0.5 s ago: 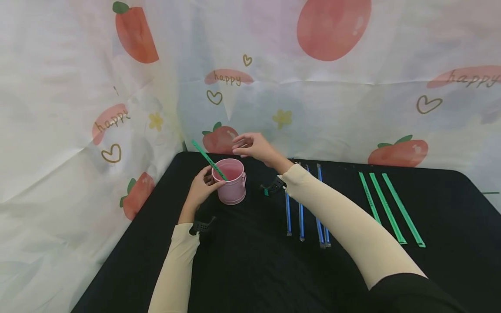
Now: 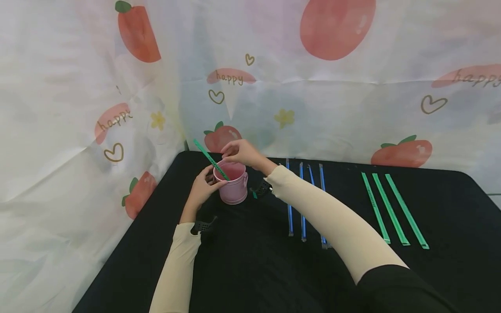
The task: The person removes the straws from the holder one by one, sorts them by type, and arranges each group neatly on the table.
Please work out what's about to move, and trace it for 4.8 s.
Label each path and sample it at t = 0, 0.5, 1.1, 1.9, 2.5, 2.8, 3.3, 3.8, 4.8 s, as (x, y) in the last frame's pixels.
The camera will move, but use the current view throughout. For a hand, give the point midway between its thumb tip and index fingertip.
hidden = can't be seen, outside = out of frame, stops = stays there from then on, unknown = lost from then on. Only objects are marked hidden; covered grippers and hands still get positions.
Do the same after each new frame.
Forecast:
green wrapped straw: (213, 162) (212, 161) (210, 167) (211, 160) (217, 150) (220, 142) (223, 120) (241, 129) (329, 155)
right hand: (232, 158) (228, 166) (226, 172) (226, 168) (227, 152) (229, 141) (234, 121) (253, 130) (336, 154)

